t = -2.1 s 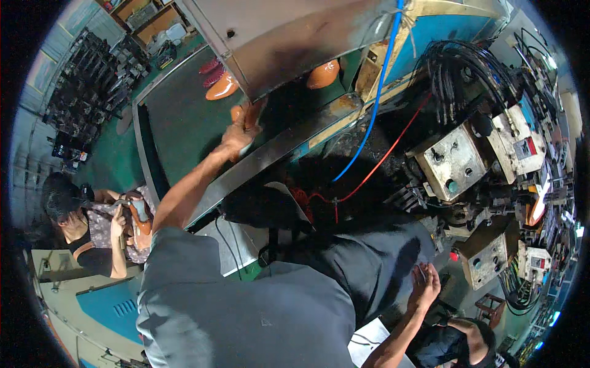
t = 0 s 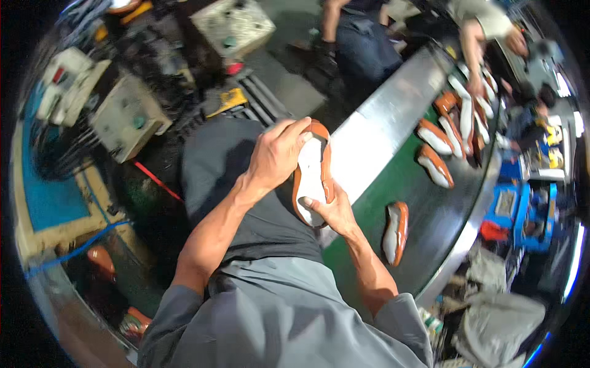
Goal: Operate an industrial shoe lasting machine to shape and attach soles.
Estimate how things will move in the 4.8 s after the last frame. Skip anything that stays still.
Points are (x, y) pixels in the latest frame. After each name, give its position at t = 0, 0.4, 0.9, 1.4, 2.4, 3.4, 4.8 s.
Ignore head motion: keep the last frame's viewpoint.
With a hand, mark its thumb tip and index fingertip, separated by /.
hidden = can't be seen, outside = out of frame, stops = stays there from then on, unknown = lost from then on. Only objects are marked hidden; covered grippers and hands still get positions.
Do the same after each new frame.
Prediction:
brown leather shoe on a last: (313, 173) (222, 185) (215, 178) (230, 155) (173, 20) (178, 35) (129, 12)
brown leather shoe on a last: (124, 5) (124, 5) (124, 5) (124, 5) (137, 48) (168, 190) (175, 133)
left hand: (304, 144)/(307, 120) (240, 211)/(204, 154) (234, 207)/(199, 153) (207, 131)/(209, 129) (131, 39)/(136, 33) (157, 193)/(181, 192) (170, 141)/(184, 136)
right hand: (305, 199)/(317, 179) (233, 185)/(241, 147) (235, 188)/(238, 142) (267, 196)/(236, 183) (199, 63)/(169, 40) (187, 87)/(189, 76) (122, 18)/(118, 6)

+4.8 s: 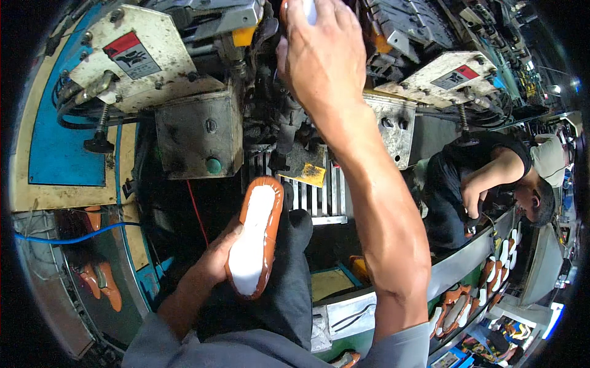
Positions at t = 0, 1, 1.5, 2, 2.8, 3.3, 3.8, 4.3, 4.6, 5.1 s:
brown leather shoe on a last: (304, 18) (316, 114) stops
brown leather shoe on a last: (254, 237) (239, 304) (131, 307) (126, 327) hidden hidden (123, 321) stops
brown leather shoe on a last: (346, 360) (346, 360) (346, 360) (346, 360) (334, 358) (323, 334) (273, 328) (280, 315) (287, 295) (285, 291)
left hand: (241, 228)/(255, 220) (224, 317)/(240, 283) (135, 318)/(119, 314) (134, 304)/(133, 295) (338, 331)/(353, 323) (303, 349)/(328, 348) (273, 346)/(276, 332) (279, 286)/(274, 247) (284, 257)/(291, 239) (274, 250)/(278, 246)
right hand: (291, 29)/outside (243, 268)/(243, 236) (229, 270)/(227, 257) (325, 290)/(324, 276) (326, 357)/(328, 353) (302, 315)/(337, 293) (273, 303)/(297, 284) (282, 329)/(308, 301) (299, 318)/(281, 308) (303, 318)/(281, 311)

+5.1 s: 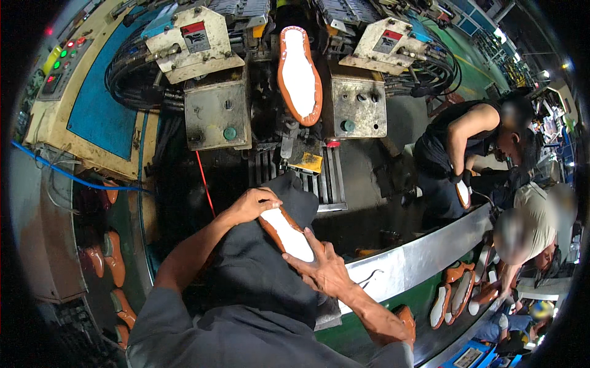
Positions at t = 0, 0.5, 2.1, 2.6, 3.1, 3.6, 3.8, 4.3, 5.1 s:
brown leather shoe on a last: (299, 75) (296, 75) (256, 135) (248, 151) (214, 223) (137, 295) (121, 301) (116, 303) (116, 303)
brown leather shoe on a last: (287, 234) (340, 128) (303, 37) (293, 22) stops
brown leather shoe on a last: (406, 322) hidden hidden hidden hidden hidden hidden hidden (389, 328)
left hand: (276, 204)/(280, 203) (301, 67)/(300, 62) (248, 134)/(273, 142) (237, 148)/(255, 147) (210, 233)/(217, 202) (143, 288)/(129, 275) (143, 302)/(125, 296) (138, 295)/(135, 292) (288, 279)/(302, 267)
right hand: (307, 273)/(285, 258) (354, 194)/(346, 162) (326, 160)/(325, 165) (271, 82)/(285, 57) (245, 169)/(241, 155) (202, 208)/(204, 200) (253, 195)/(249, 191) (239, 186)/(236, 183) (389, 347)/(399, 345)

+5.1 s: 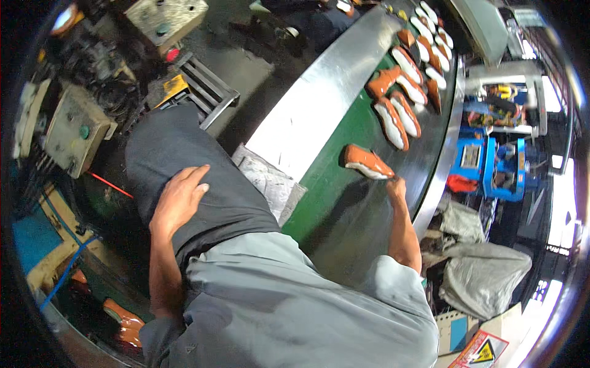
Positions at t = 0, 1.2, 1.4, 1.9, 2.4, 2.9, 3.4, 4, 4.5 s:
brown leather shoe on a last: hidden hidden hidden hidden hidden hidden hidden (53, 106) (80, 181)
brown leather shoe on a last: (368, 163) (199, 161) (157, 163) (154, 179) (159, 172) (161, 150) (159, 127) (77, 34) (76, 42)
left hand: (207, 187)/(209, 166) (184, 138)/(184, 122) (141, 164)/(127, 143) (178, 208)/(126, 155) (178, 189)/(147, 150) (151, 133)/(147, 126) (131, 114)/(131, 111) (63, 118)/(73, 97) (78, 195)/(101, 172)
right hand: (389, 182)/(397, 174) (222, 182)/(224, 131) (197, 186)/(189, 131) (188, 180)/(184, 130) (189, 179)/(186, 131) (206, 178)/(171, 161) (204, 164)/(177, 151) (96, 66)/(74, 53) (93, 76)/(69, 63)

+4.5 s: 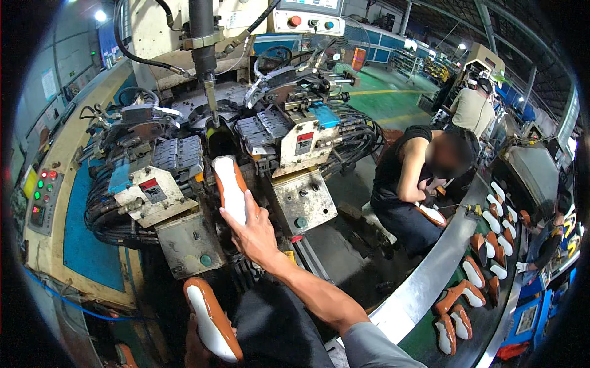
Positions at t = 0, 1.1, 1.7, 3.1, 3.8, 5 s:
brown leather shoe on a last: (213, 320) (237, 329) (242, 322) (253, 314) (189, 356) outside
brown leather shoe on a last: (231, 191) (248, 207) (242, 192) (231, 172) stops
left hand: (186, 309)/(218, 310) (225, 325)/(234, 320) (225, 318)/(249, 315) (250, 309)/(252, 293) (208, 365)/(196, 351) outside/(177, 365)
right hand: (239, 235)/(222, 210) (260, 271)/(259, 257) (240, 223)/(230, 202) (261, 286)/(262, 267) (266, 336)/(262, 319) (317, 315)/(316, 307)

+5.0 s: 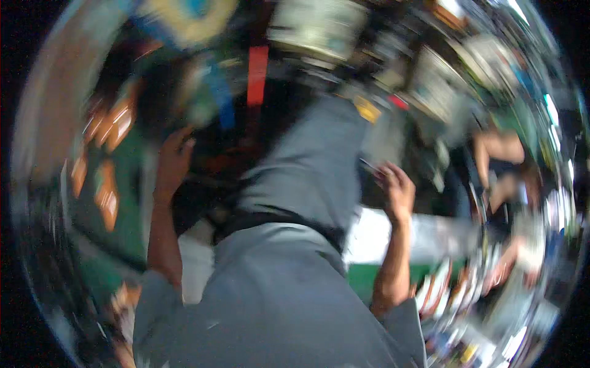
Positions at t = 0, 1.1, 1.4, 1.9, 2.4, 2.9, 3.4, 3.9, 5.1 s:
brown leather shoe on a last: (449, 11) (449, 11) (449, 11) (449, 11) (449, 11) (449, 11) (449, 11) (437, 30) (404, 49)
brown leather shoe on a last: hidden (392, 282) (424, 238) (408, 172) (387, 179) (376, 154) (374, 152) (473, 90) (441, 6)
left hand: (190, 142)/(191, 126) (393, 229)/(402, 221) (416, 206)/(425, 191) (360, 190)/(400, 151) (357, 200)/(383, 160) (365, 121)/(358, 114) (357, 123)/(358, 121) (437, 23)/(429, 18) (383, 39)/(375, 66)
right hand: (387, 171)/(385, 165) (372, 274)/(377, 277) (369, 232)/(385, 223) (344, 177)/(387, 154) (333, 180)/(374, 162) (346, 200)/(352, 169) (355, 203)/(349, 178) (432, 137)/(446, 106) unknown

